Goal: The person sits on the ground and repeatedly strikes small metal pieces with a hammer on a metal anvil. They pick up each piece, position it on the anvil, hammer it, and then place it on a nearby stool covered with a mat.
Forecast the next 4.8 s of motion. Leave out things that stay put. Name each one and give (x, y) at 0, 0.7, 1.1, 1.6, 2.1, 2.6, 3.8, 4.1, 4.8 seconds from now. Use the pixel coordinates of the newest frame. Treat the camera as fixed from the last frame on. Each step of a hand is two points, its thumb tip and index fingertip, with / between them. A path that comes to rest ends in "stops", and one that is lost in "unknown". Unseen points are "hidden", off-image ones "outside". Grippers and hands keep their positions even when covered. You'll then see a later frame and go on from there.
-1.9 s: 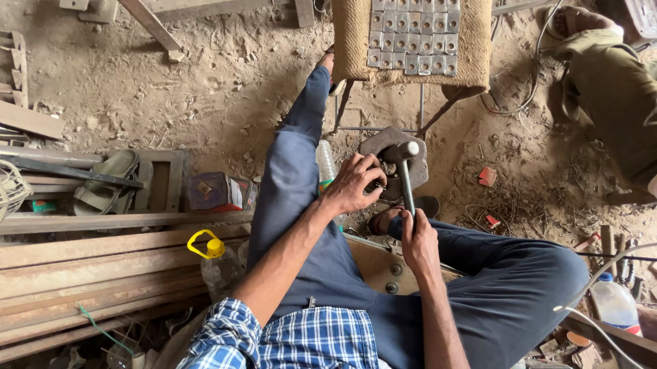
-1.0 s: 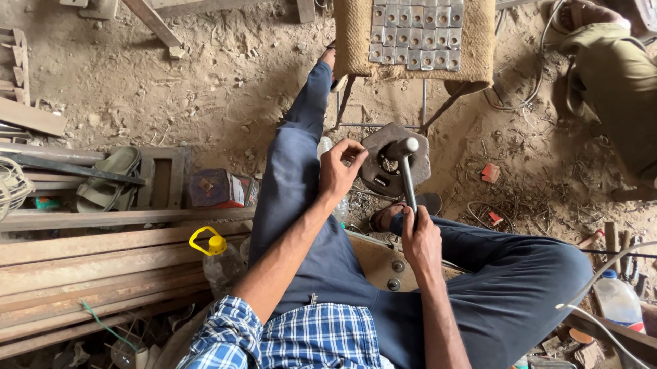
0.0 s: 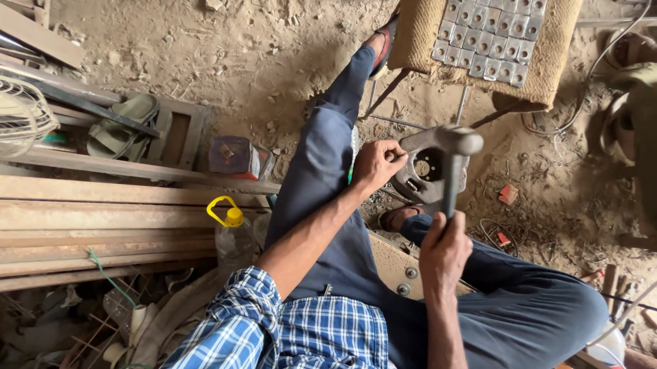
ball-peen hammer: (452, 174) (440, 175) (456, 170) (427, 174) (432, 178) (437, 178) (432, 177) (463, 173) (447, 177)
right hand: (441, 214)/(438, 223) (435, 216)/(438, 228) (448, 219)/(460, 222) (435, 216)/(444, 224) (435, 216)/(439, 230) (439, 217)/(447, 229) (436, 214)/(444, 227) (455, 213)/(456, 227) (446, 218)/(451, 228)

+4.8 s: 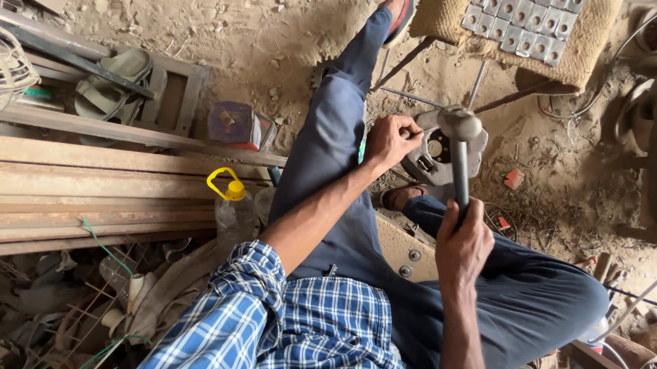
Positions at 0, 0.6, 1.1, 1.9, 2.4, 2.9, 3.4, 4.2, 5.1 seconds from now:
ball-peen hammer: (460, 160) (464, 155) (474, 154) (441, 159) (439, 159) (453, 157) (464, 154) (449, 151) (482, 148)
right hand: (455, 202)/(459, 212) (458, 196)/(459, 210) (467, 197)/(467, 213) (447, 197)/(454, 216) (445, 197)/(453, 210) (455, 196)/(461, 213) (460, 194)/(461, 206) (452, 191)/(463, 203) (470, 192)/(468, 205)

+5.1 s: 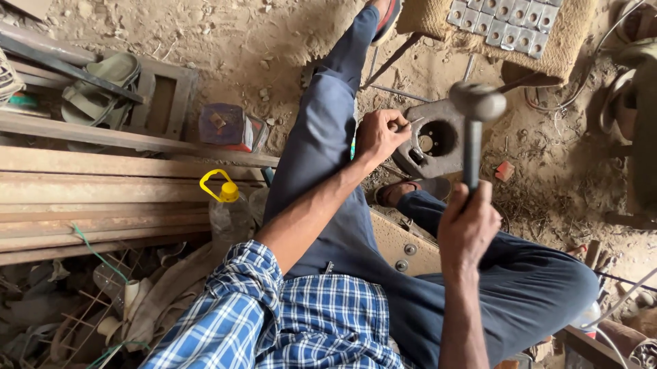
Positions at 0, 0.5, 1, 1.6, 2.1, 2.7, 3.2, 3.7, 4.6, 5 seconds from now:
ball-peen hammer: (472, 141) (485, 137) (463, 136) (458, 141) (444, 142) (442, 149) (449, 147) (447, 154) (422, 153) (423, 153)
small square metal plate with a hole: (413, 122) (415, 122) (413, 123) (411, 124) (411, 124) (412, 126) (411, 124) (406, 125) (363, 107) (363, 103)
left hand: (411, 125)/(405, 129) (410, 129)/(405, 130) (411, 128)/(405, 132) (412, 127)/(405, 129) (409, 129)/(404, 129) (412, 127)/(406, 131) (410, 129)/(404, 132) (406, 131)/(404, 125) (377, 108)/(371, 102) (368, 113)/(373, 93)
right hand: (462, 185)/(461, 199) (471, 183)/(470, 198) (456, 182)/(457, 194) (454, 186)/(455, 202) (444, 184)/(439, 196) (441, 189)/(441, 202) (441, 187)/(441, 201) (444, 196)/(446, 213) (419, 192)/(423, 200) (420, 190)/(422, 198)

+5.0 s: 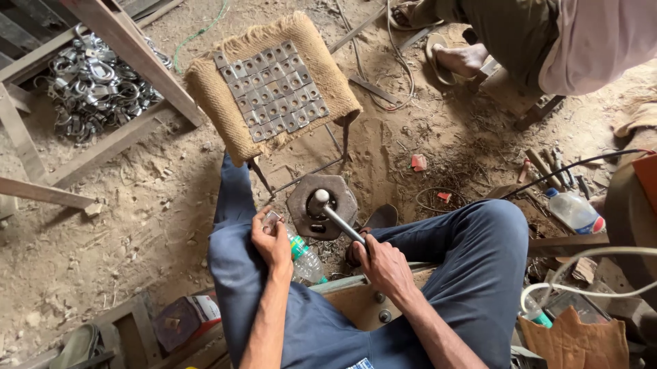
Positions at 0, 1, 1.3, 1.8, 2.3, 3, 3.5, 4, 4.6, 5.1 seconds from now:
ball-peen hammer: (336, 217) (337, 218) (343, 215) (347, 215) (345, 208) (344, 192) (340, 197) (336, 203) (332, 204) (332, 207)
small square metal plate with a hole: (271, 218) (284, 213) (287, 216) (306, 207) (309, 204) (314, 199) stops
left hand: (281, 222)/(272, 207) (291, 214)/(288, 213) (292, 211)/(288, 211) (310, 209)/(303, 207) (313, 204)/(310, 206) (316, 203)/(313, 206) stops
right hand: (356, 244)/(366, 246) (356, 245)/(362, 238) (360, 244)/(368, 240) (363, 243)/(371, 250) (370, 229)/(382, 245) (370, 216)/(379, 236) (367, 219)/(379, 234) (360, 220)/(371, 238) stops

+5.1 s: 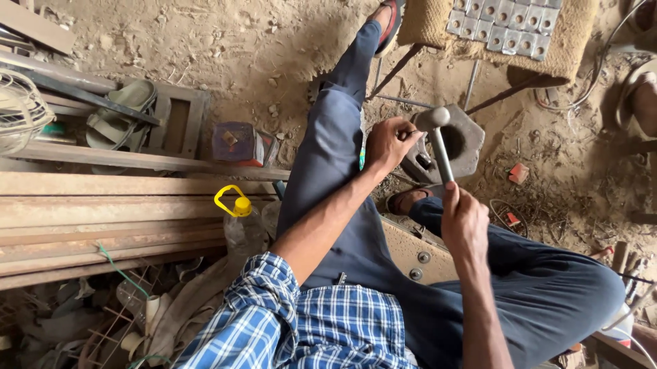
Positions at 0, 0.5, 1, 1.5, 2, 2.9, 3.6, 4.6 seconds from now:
ball-peen hammer: (439, 149) (449, 149) (444, 169) (442, 168) (445, 168) (454, 147) (462, 152) (438, 145)
small square metal plate with a hole: (417, 131) (420, 129) (403, 127) (410, 122) (413, 126) (419, 128) (419, 127) (410, 130)
left hand: (421, 131)/(413, 137) (420, 132)/(412, 132) (415, 128)/(405, 129) (407, 127)/(402, 118) (415, 128)/(410, 129) (421, 130)/(415, 133) (417, 132)/(410, 133) (414, 129)/(407, 132)
right hand: (454, 183)/(444, 202) (460, 184)/(451, 207) (451, 200)/(439, 226) (450, 200)/(437, 223) (452, 200)/(444, 224) (462, 180)/(453, 202) (461, 191)/(450, 211) (448, 179)/(439, 202)

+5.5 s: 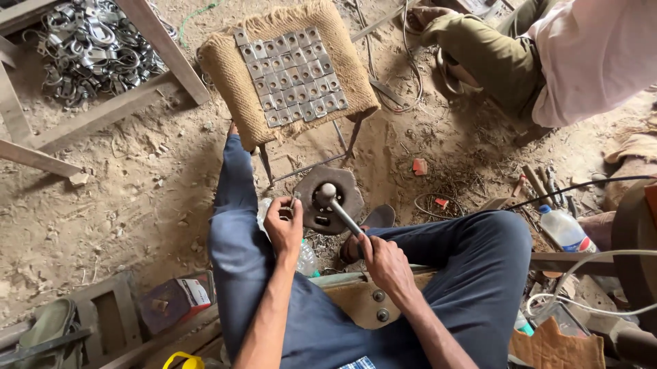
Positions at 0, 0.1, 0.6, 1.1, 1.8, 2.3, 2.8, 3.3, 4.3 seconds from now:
ball-peen hammer: (340, 212) (338, 213) (343, 211) (345, 212) (348, 209) (340, 209) (349, 206) (350, 198) (341, 202)
small square metal plate with a hole: (294, 202) (292, 199) (295, 195) (297, 200) (306, 201) (311, 202) (311, 200) (316, 195) hidden
left hand: (299, 201)/(295, 203) (298, 200)/(292, 201) (298, 199)/(292, 200) (296, 203)/(293, 196) (302, 198)/(289, 197) (305, 199)/(293, 204) (304, 199)/(294, 205) (305, 195)/(293, 188) (290, 203)/(290, 189)
right hand: (362, 239)/(369, 244) (362, 238)/(369, 243) (365, 237)/(368, 243) (365, 235)/(368, 238) (368, 232)/(371, 239) (360, 231)/(371, 244) (371, 231)/(378, 246) (371, 225)/(378, 244) (362, 221)/(372, 229)

